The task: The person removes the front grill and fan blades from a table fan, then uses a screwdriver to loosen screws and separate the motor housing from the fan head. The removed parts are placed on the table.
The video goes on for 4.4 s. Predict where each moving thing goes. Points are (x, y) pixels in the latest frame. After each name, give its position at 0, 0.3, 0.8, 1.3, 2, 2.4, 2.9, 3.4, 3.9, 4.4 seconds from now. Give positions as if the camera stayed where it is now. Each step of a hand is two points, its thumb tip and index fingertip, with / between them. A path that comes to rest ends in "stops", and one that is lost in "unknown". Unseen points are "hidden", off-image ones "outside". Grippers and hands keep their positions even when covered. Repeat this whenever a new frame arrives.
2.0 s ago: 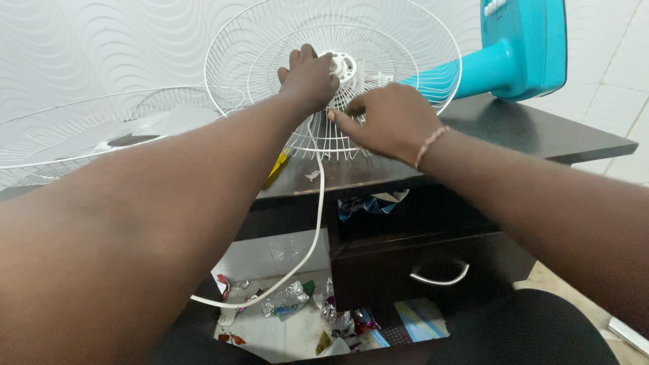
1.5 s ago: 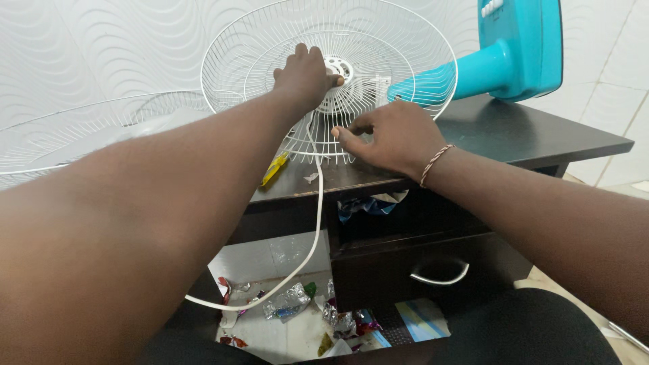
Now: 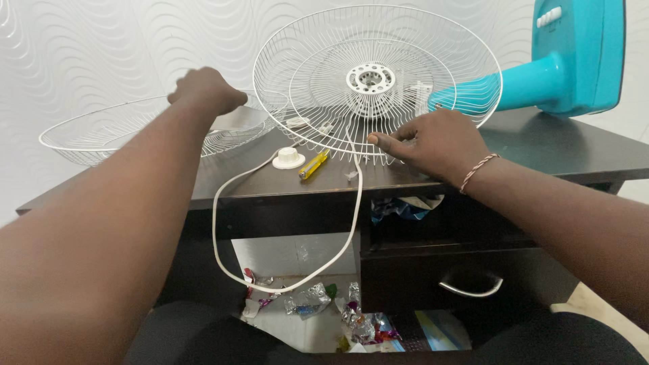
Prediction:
white wire rear fan grill: (373, 79) (373, 79) (372, 80) (371, 84) (374, 86) (374, 79) (364, 70) (313, 72) (259, 83) (210, 98)
left hand: (241, 98)/(214, 91) (243, 101)/(219, 97) (263, 93)/(246, 100) (255, 95)/(247, 97) (251, 95)/(243, 96) (249, 87)/(242, 93) (235, 60)/(240, 73) (175, 67)/(181, 74) (127, 92)/(133, 103) (67, 107)/(74, 127)
right hand: (372, 148)/(400, 150) (373, 148)/(401, 150) (376, 139)/(403, 144) (466, 100)/(512, 84) (505, 95)/(501, 85) (510, 84)/(516, 68) (500, 76)/(505, 72) (470, 75)/(462, 66) (464, 79)/(450, 80) (467, 76)/(447, 83)

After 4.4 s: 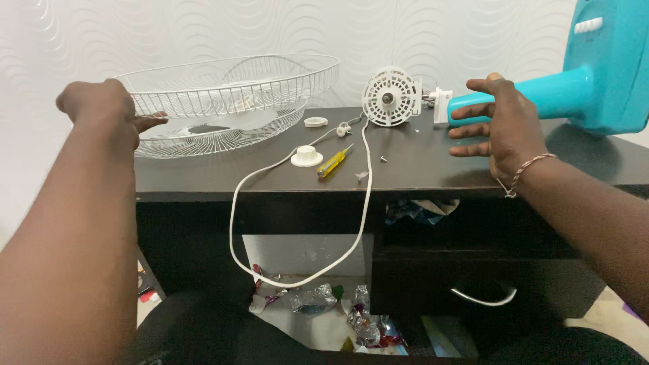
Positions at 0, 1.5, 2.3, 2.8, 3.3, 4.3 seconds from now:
white wire rear fan grill: (231, 91) (188, 107) stops
yellow screwdriver: (335, 161) (335, 161) (347, 133) (388, 121) (407, 113) (387, 98)
left hand: (95, 95)/(100, 115) (229, 60)/(232, 48) (344, 141)/(345, 129) (378, 105)/(362, 92) (366, 109)/(365, 116) (364, 117)/(363, 118)
right hand: (495, 78)/(472, 85) (455, 97)/(439, 114) (447, 106)/(436, 120) (399, 146)/(400, 98) (397, 128)/(432, 147) (397, 101)/(387, 94)

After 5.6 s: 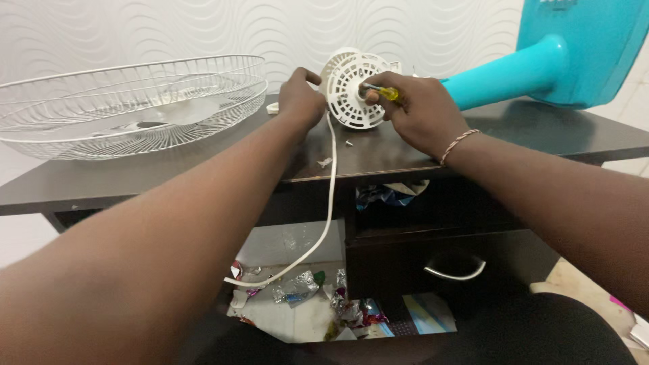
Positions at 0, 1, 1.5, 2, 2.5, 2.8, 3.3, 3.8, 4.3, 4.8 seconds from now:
yellow screwdriver: (385, 92) (393, 80) (402, 75) (413, 65) (402, 73) (399, 77) (393, 87) (414, 87) (424, 67) (433, 50)
teal table fan with white motor housing: (360, 90) (368, 85) (371, 82) (377, 76) (368, 83) (366, 86) (369, 88) stops
left hand: (325, 100)/(316, 83) (333, 96)/(330, 89) (337, 95)/(320, 76) (348, 89)/(333, 73) (339, 98)/(333, 77) (338, 74)/(332, 70) (359, 76)/(356, 50) (358, 76)/(354, 50) (366, 78)/(355, 48) (369, 78)/(361, 52)
right hand: (370, 98)/(365, 85) (385, 87)/(382, 77) (386, 75)/(387, 76) (398, 67)/(396, 67) (385, 82)/(385, 79) (389, 90)/(383, 79) (373, 101)/(380, 94) (405, 98)/(419, 65) (419, 89)/(441, 64) (409, 76)/(424, 58)

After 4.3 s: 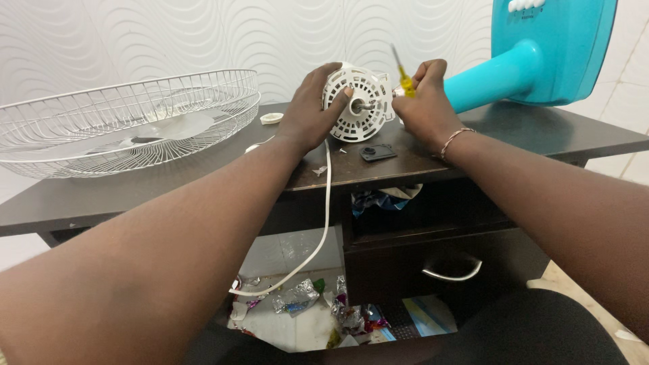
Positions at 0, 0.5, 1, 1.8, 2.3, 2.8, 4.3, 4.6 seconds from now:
yellow screwdriver: (405, 79) (412, 64) (400, 77) (405, 69) (405, 68) (411, 65) (405, 99) (404, 115)
left hand: (350, 92)/(338, 64) (353, 92)/(344, 68) (348, 84)/(343, 67) (350, 90)/(348, 61) (350, 91)/(348, 88) (302, 81)/(297, 84) (361, 115)/(367, 70) (372, 124)/(369, 73)
right hand: (401, 100)/(420, 76) (390, 89)/(403, 71) (381, 90)/(383, 53) (387, 72)/(396, 66) (385, 72)/(394, 68) (388, 66)/(397, 64) (408, 111)/(406, 93) (403, 119)/(389, 106)

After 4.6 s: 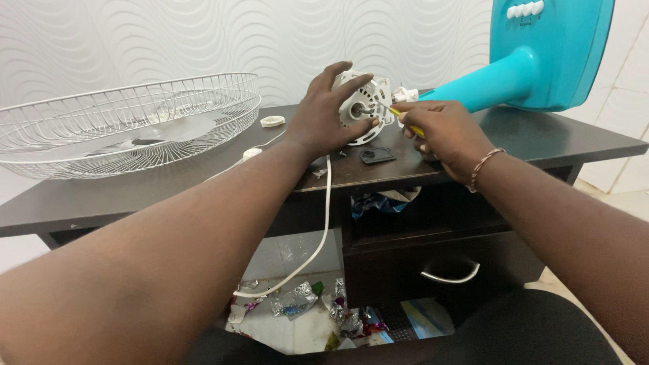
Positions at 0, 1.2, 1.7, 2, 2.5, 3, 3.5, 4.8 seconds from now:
yellow screwdriver: (404, 119) (384, 115) (396, 115) (403, 115) (404, 108) (397, 83) (396, 98) (391, 120)
left hand: (372, 127)/(370, 77) (365, 122)/(355, 70) stops
right hand: (403, 122)/(389, 110) (392, 115)/(378, 118) (390, 124)/(399, 134) (404, 104)/(390, 123) (398, 117)/(401, 94) (385, 81)/(393, 76) (381, 103)/(391, 86) (379, 131)/(381, 127)

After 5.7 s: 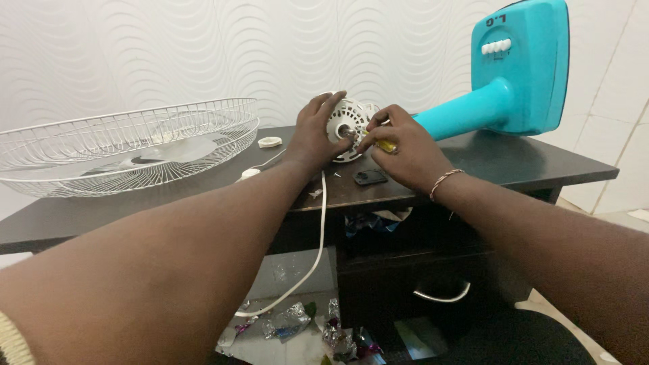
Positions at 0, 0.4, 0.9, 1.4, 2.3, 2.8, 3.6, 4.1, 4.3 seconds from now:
yellow screwdriver: (384, 145) (376, 140) (369, 136) (372, 131) (367, 145) (366, 137) (369, 118) (362, 133) (359, 123)
teal table fan with white motor housing: (350, 130) (344, 127) (340, 122) stops
left hand: (351, 142)/(344, 92) (347, 141)/(337, 89) (340, 136)/(345, 100) (345, 135)/(349, 111) (343, 134)/(346, 115) (344, 133)/(346, 117) (348, 135)/(345, 116) (342, 134)/(344, 113) (343, 132)/(344, 112)
right hand: (372, 153)/(365, 151) (360, 144)/(355, 139) (351, 141)/(350, 135) (364, 129)/(371, 127) (358, 148)/(349, 136) (362, 142)/(367, 136) (354, 119)/(360, 114) (357, 137)/(353, 138) (348, 127)/(353, 120)

